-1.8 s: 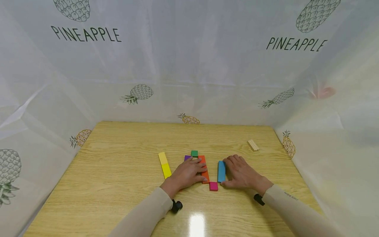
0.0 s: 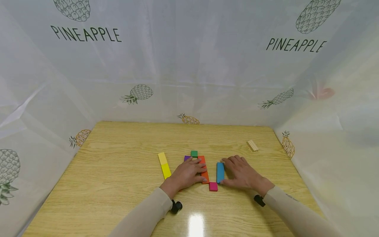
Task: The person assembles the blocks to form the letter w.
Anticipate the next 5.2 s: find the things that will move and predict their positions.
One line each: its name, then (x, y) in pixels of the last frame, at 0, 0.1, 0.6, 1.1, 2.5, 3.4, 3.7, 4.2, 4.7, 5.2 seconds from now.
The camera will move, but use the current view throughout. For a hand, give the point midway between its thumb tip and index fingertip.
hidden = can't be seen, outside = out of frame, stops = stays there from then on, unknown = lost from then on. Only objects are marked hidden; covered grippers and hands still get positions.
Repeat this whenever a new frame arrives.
plain wooden block: (253, 145) (253, 145) (253, 145) (253, 145) (248, 147) (248, 147) (248, 147) (242, 148) (237, 149) (229, 149)
right hand: (223, 173) (224, 171) (242, 156) (257, 152) (254, 150) (253, 149) (254, 150) (248, 151) (243, 151) (232, 152)

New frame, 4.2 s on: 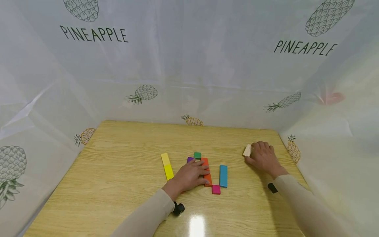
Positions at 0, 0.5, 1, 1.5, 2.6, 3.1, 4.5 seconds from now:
plain wooden block: (247, 151) (242, 151) (233, 152) (226, 155) (224, 157) stops
right hand: (253, 154) (247, 154) (237, 155) (230, 157) stops

